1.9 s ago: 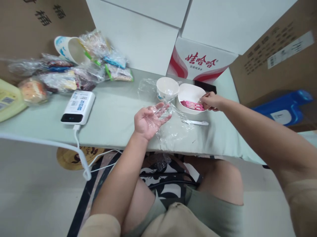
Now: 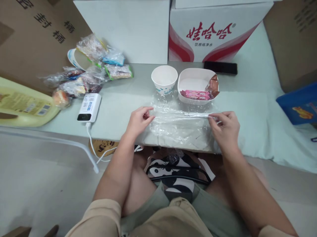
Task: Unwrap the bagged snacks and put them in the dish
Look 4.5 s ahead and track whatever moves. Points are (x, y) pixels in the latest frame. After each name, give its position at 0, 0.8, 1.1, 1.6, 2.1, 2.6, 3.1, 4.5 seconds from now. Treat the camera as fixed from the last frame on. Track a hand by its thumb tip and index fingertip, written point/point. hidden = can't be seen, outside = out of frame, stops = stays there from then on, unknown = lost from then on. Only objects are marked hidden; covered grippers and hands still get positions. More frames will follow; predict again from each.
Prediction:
clear plastic wrap: (179, 124) (181, 124) (184, 118) (184, 120) (181, 120) (185, 123) (189, 141) (184, 125)
left hand: (155, 117)/(155, 111) (153, 109)/(148, 106) (150, 109)/(147, 108) (154, 113)/(152, 115) (147, 120)/(144, 115) (158, 120)/(164, 115) (159, 129)/(170, 126) (176, 120)/(176, 115)
right hand: (209, 117)/(208, 115) (207, 120)/(214, 109) (206, 119)/(216, 109) (203, 122)/(214, 111) (205, 121)/(215, 112) (202, 127)/(213, 111) (208, 123)/(206, 120) (197, 123)/(201, 122)

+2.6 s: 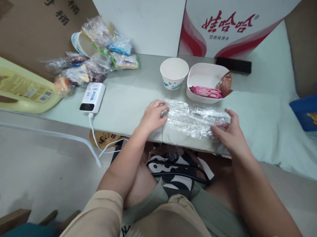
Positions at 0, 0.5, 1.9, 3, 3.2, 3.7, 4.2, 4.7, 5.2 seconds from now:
clear plastic wrap: (192, 120) (194, 139) (192, 122) (188, 120) (191, 120) (188, 129) (180, 130) (185, 131) (189, 123)
left hand: (164, 116)/(170, 111) (163, 124)/(176, 122) (185, 116)/(184, 111) (188, 127)/(189, 124) (188, 124)/(188, 121) (177, 119)/(179, 120) (171, 125)/(177, 119) (182, 123)/(179, 106) (186, 115)/(182, 112)
right hand: (210, 126)/(223, 110) (218, 122)/(216, 118) (208, 120)/(211, 120) (202, 122)/(197, 120) (205, 121)/(202, 116) (207, 129)/(205, 119) (197, 136)/(190, 138) (195, 128)/(198, 114) (200, 122)/(201, 116)

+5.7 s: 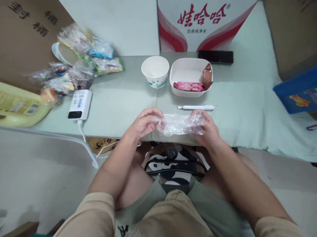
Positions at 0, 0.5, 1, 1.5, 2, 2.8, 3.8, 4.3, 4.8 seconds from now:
clear plastic wrap: (178, 124) (174, 116) (178, 113) (180, 115) (173, 116) (174, 120) (171, 117) (172, 116) (162, 56)
left hand: (159, 118)/(161, 116) (162, 116)/(159, 104) (176, 124)/(172, 109) (176, 118)/(178, 116) (175, 124)/(172, 108) (166, 123)/(172, 122) (165, 118)/(164, 110) (172, 123)/(169, 106) (145, 107)/(145, 107)
right hand: (193, 117)/(191, 116) (186, 119)/(192, 106) (181, 123)/(184, 125) (179, 121)/(187, 118) (173, 121)/(179, 122) (173, 135)/(171, 119) (176, 117)/(175, 107) (172, 120)/(177, 112) (166, 55)/(163, 44)

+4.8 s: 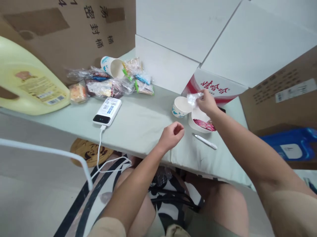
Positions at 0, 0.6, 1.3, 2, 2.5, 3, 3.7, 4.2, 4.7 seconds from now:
green-edged wafer packet: (144, 88) (144, 88) (144, 88) (196, 120) (201, 134) (197, 133) (188, 132) (181, 130) (196, 141)
clear plastic wrap: (144, 87) (144, 87) (144, 87) (194, 120) (202, 136) (197, 134) (188, 133) (181, 130) (193, 138)
white utility knife: (206, 142) (206, 142) (206, 142) (206, 142) (206, 142) (206, 142) (201, 139) (214, 141) (227, 145)
left hand: (184, 131)/(183, 131) (182, 135)/(184, 137) (183, 143)/(185, 145) (180, 131)/(181, 134) (209, 141)/(206, 134) (200, 140)/(193, 127) (190, 136)/(187, 119) (183, 131)/(179, 118) (192, 129)/(187, 130)
right hand: (198, 100)/(197, 93) (181, 105)/(180, 105) (151, 94)/(153, 90) (189, 123)/(192, 112) (211, 145)/(214, 138) (207, 143)/(206, 140) (206, 143)/(198, 142) (218, 144)/(213, 144) (201, 147)/(199, 138)

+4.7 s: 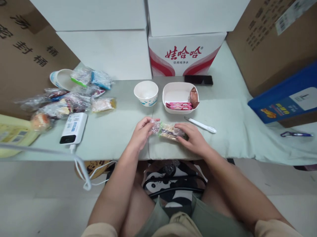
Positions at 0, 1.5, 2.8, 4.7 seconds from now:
green-edged wafer packet: (170, 132) (176, 131) (170, 140) (172, 82)
clear plastic wrap: (165, 130) (169, 133) (165, 149) (167, 146)
left hand: (156, 122)/(154, 123) (154, 138)/(154, 140) (159, 123)/(160, 126) (153, 126)/(152, 132)
right hand: (178, 137)/(173, 128) (189, 136)/(188, 137) (179, 144)/(171, 135) (176, 90)/(175, 83)

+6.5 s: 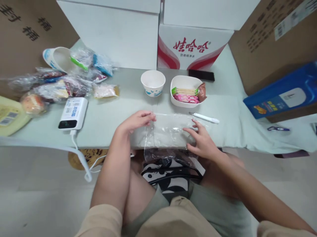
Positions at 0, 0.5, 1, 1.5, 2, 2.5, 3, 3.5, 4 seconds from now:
clear plastic wrap: (169, 136) (164, 129) (163, 131) (164, 132) (165, 133) (165, 121) (165, 124) (161, 127) (160, 127)
left hand: (158, 115)/(155, 120) (141, 98)/(142, 107) (144, 108)/(142, 99) (151, 134)/(156, 122) (151, 128)/(154, 124) (130, 119)/(133, 116) (140, 139)/(139, 142) (142, 133)/(140, 120) (133, 111)/(132, 114)
right hand: (188, 143)/(183, 130) (191, 139)/(190, 131) (192, 154)/(185, 151) (190, 156)/(192, 162) (191, 165)/(198, 174) (200, 141)/(206, 149) (198, 141)/(205, 150) (193, 135)/(198, 135) (189, 136)/(187, 134)

